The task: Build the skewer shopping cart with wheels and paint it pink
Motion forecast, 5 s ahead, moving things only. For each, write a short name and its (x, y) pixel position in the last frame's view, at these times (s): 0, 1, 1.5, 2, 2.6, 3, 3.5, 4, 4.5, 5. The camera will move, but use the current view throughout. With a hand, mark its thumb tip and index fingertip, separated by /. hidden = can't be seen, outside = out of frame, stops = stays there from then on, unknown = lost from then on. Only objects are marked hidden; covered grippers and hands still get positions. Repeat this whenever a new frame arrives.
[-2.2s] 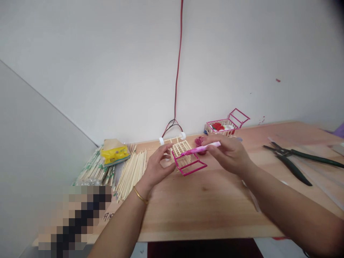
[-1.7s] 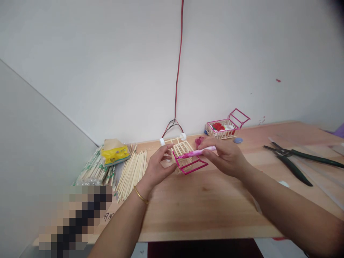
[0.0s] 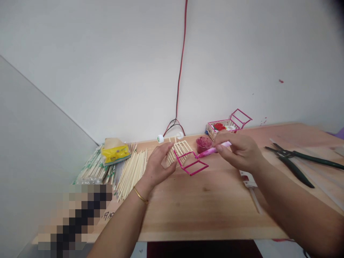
wooden skewer cart with pink handle: (183, 154) (181, 155) (172, 154) (173, 156) (176, 165) (176, 171) (175, 173) (175, 173) (176, 173) (177, 157)
pink paintbrush: (213, 150) (211, 153) (213, 132) (208, 134) (204, 136) (207, 136) (206, 138) (207, 139) (208, 134) (209, 130)
left hand: (175, 161)/(175, 144) (174, 162)/(177, 146) (164, 149)/(166, 146) (165, 150)/(168, 151) (172, 154)/(176, 157) (172, 158)/(178, 159) (171, 158)/(179, 159) unknown
right hand: (214, 146)/(213, 150) (211, 149)/(210, 153) (222, 132)/(217, 129) (214, 135)/(212, 132) (212, 137)/(209, 134) (216, 136)/(211, 133) (216, 138)/(211, 136) (217, 137)/(212, 136) (217, 135)/(213, 132) (216, 129)/(213, 127)

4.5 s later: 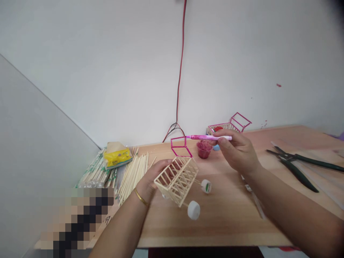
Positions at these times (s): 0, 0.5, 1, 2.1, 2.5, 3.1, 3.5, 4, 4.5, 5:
wooden skewer cart with pink handle: (177, 176) (178, 160) (180, 162) stops
pink paintbrush: (209, 138) (210, 134) (207, 140) (202, 153) (204, 146) (210, 141) (209, 142) (207, 144) (208, 144) (207, 138)
left hand: (174, 162)/(181, 164) (171, 155)/(171, 155) (170, 154)/(167, 153) (175, 161)/(174, 157) (175, 161)/(174, 158) (175, 161)/(174, 157) (176, 162)/(176, 157) (177, 162)/(178, 159) (178, 163)/(179, 160) (177, 163)/(180, 162)
right hand: (218, 139)/(214, 135) (217, 132)/(214, 131) (212, 137)/(209, 136) (205, 148)/(204, 151) (209, 141)/(206, 143) (212, 138)/(213, 141) (209, 140)/(210, 144) (207, 142)/(206, 145) (207, 142)/(208, 146) (215, 132)/(211, 135)

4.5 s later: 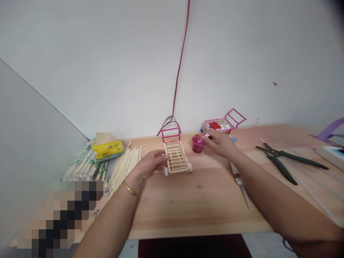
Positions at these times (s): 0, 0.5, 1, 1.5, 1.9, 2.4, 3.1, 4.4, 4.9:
pink paintbrush: (203, 138) (203, 133) (196, 137) (196, 141) (196, 146) (196, 144) (198, 137) (198, 139) (197, 145)
left hand: (172, 157)/(173, 154) (171, 157)/(174, 156) (171, 157)/(174, 156) (169, 155)/(172, 153) (166, 153)/(168, 151) (168, 154)/(169, 152) (171, 155)/(167, 148) stops
right hand: (202, 136)/(202, 140) (212, 126)/(207, 130) (203, 133)/(199, 134) (201, 137)/(198, 139) (200, 141)/(197, 144) (202, 139)/(198, 141) (204, 136)/(199, 135) (203, 140)/(199, 139) (201, 145)/(198, 144)

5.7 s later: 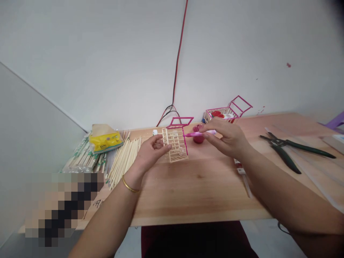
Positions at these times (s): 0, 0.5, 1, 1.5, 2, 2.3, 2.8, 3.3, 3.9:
pink paintbrush: (200, 133) (203, 126) (203, 123) (201, 129) (204, 125) (203, 126) (204, 124) stops
left hand: (171, 145)/(167, 138) (168, 144)/(169, 141) (166, 144)/(170, 144) (164, 143)/(168, 144) (165, 144)/(173, 143) stops
right hand: (204, 135)/(200, 134) (211, 127)/(206, 125) (212, 123)/(207, 120) (211, 129)/(205, 127) (214, 123)/(209, 122) (213, 123)/(208, 122) (214, 123)/(208, 122) (214, 121)/(209, 120) (215, 121)/(210, 119)

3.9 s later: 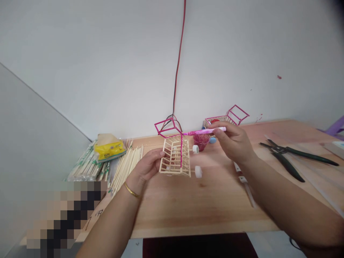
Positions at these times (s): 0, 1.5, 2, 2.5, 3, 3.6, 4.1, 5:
wooden skewer cart with pink handle: (174, 153) (173, 150) (172, 149) (172, 150) (172, 149) (171, 149) (175, 149) (182, 154)
pink paintbrush: (204, 131) (201, 138) (200, 142) (199, 147) (200, 144) (199, 147) (199, 136) (190, 143)
left hand: (167, 154)/(175, 153) (164, 152)/(170, 153) (164, 151)/(169, 153) (163, 151)/(170, 150) (163, 150)/(169, 150) (162, 149)/(168, 150) (169, 152)/(171, 150) (179, 157)/(174, 152)
right hand: (213, 130)/(208, 129) (210, 136)/(205, 135) (209, 138)/(204, 138) (208, 143)/(203, 142) (209, 141)/(204, 140) (208, 144)/(203, 143) (206, 138)/(201, 136) (196, 146)/(192, 143)

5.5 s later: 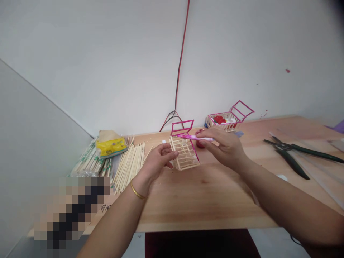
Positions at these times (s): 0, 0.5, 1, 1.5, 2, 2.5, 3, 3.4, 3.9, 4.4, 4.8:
pink paintbrush: (194, 138) (203, 134) (204, 133) (203, 133) (200, 135) (204, 133) (202, 133) (196, 137) (191, 139) (193, 138) (194, 137)
right hand: (201, 141)/(195, 137) (206, 136)/(201, 133) (208, 134)/(203, 132) (208, 133)/(204, 132) (205, 136)/(201, 134) (208, 133)/(204, 132) (206, 134)/(202, 132) (202, 138)/(197, 135) (198, 142)/(193, 138) (199, 140)/(194, 137) (200, 140)/(195, 137)

